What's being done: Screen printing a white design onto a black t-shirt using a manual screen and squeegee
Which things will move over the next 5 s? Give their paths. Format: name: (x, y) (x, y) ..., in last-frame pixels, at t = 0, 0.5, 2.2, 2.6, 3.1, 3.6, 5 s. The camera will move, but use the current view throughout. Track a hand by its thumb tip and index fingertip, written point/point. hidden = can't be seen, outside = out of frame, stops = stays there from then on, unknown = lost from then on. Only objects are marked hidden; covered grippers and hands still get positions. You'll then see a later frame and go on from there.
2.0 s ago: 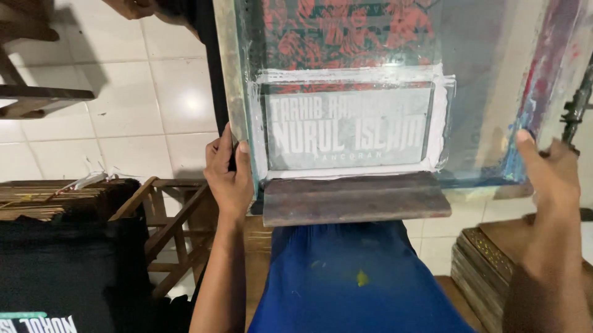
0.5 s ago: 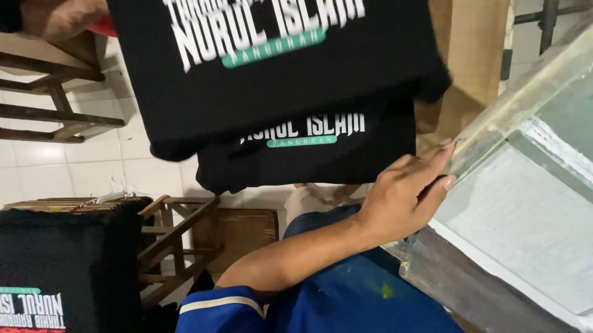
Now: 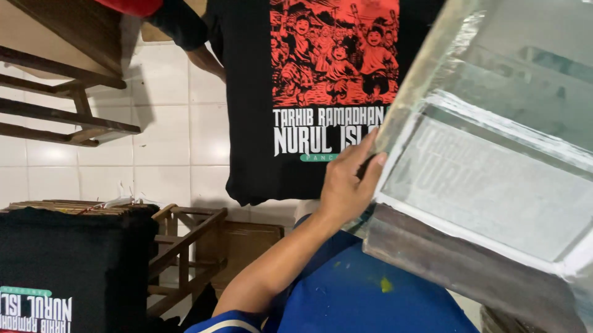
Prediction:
screen printing frame: (496, 148) (378, 95) (359, 98) (346, 89) (339, 91) (338, 88) (368, 103)
wooden squeegee: (468, 268) (349, 195) (342, 192) stops
left hand: (382, 160)/(376, 130) (247, 132)/(240, 118) (243, 133)/(235, 119) stops

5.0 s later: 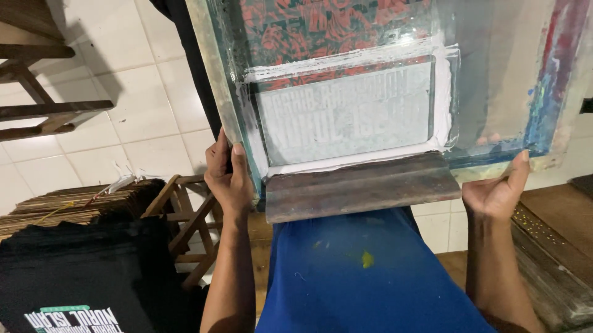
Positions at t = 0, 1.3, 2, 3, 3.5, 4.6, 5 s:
screen printing frame: (389, 83) (378, 84) stops
right hand: (523, 151)/(502, 137) (519, 154)/(493, 132) (514, 153)/(490, 141) (519, 150)/(487, 137) (456, 177)/(496, 146) (470, 170)/(490, 146) (512, 153)/(489, 135)

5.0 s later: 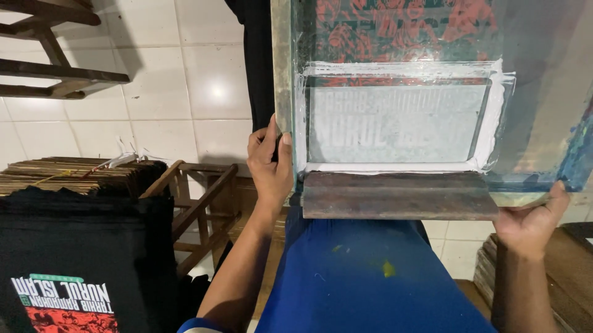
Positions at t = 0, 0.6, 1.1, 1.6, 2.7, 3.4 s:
wooden squeegee: (398, 196) (398, 196) (411, 159) (412, 154) (409, 170) (414, 144)
right hand: (554, 182)/(530, 162) (507, 214)/(536, 192) (397, 169)/(400, 153) (398, 164)/(396, 147) (407, 164)/(389, 159) (408, 138)/(394, 136)

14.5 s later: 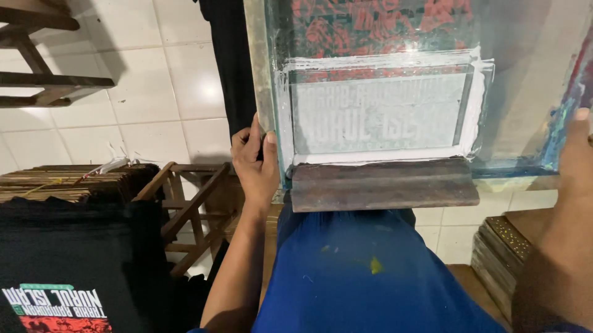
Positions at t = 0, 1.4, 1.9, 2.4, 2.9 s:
screen printing frame: (417, 88) (412, 84) (412, 78) (407, 84) (402, 88)
wooden squeegee: (384, 185) (398, 106) (393, 128) (388, 169) (398, 102)
right hand: (581, 111)/(582, 123) (385, 115)/(383, 94) (385, 124)/(376, 116) (382, 166)/(372, 163) (411, 107)/(380, 92)

